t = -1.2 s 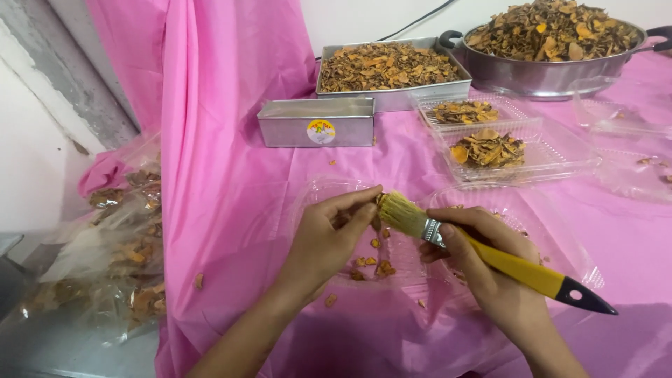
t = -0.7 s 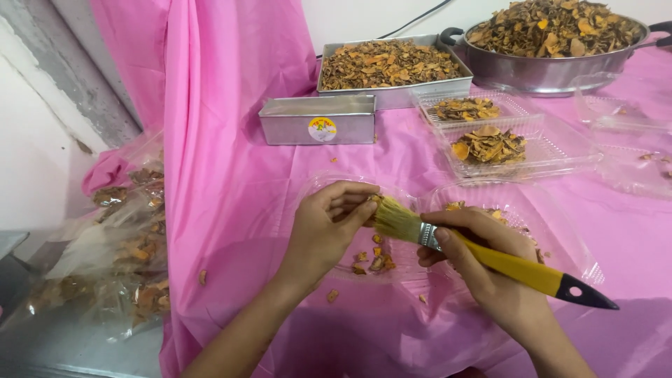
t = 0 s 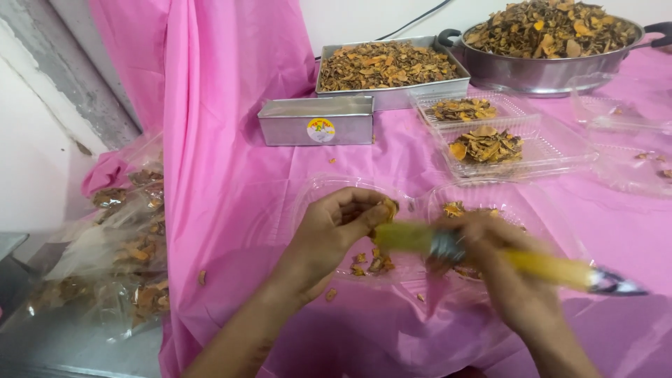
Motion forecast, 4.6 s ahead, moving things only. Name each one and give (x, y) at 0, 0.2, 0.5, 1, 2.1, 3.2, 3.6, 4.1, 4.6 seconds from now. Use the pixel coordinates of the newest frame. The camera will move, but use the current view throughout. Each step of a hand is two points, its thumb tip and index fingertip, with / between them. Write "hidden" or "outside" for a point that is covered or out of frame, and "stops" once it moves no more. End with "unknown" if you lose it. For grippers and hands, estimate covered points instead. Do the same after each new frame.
yellow-handled paintbrush: (504, 260) (508, 257) (529, 268) (557, 258) (606, 245) (483, 254) (497, 234) (668, 247) outside
small dried turmeric slice: (388, 208) (388, 205) (399, 206) (421, 225) hidden hidden hidden hidden hidden
small dried turmeric bits: hidden hidden hidden hidden (377, 252) (373, 196) (375, 204) hidden hidden
left hand: (387, 215)/(389, 203) (385, 211)/(389, 202) (398, 211)/(397, 204) (418, 228)/(412, 225) (369, 277)/(383, 255) (370, 209)/(376, 194) (374, 216)/(377, 200) (460, 177)/(463, 172) (403, 254)/(382, 256)
right hand: (466, 233)/(443, 231) (470, 226)/(446, 230) (488, 241)/(464, 242) (507, 235)/(487, 225) (571, 221)/(545, 208) (439, 227)/(416, 224) (457, 209)/(434, 209) (639, 214)/(604, 209) outside/(671, 228)

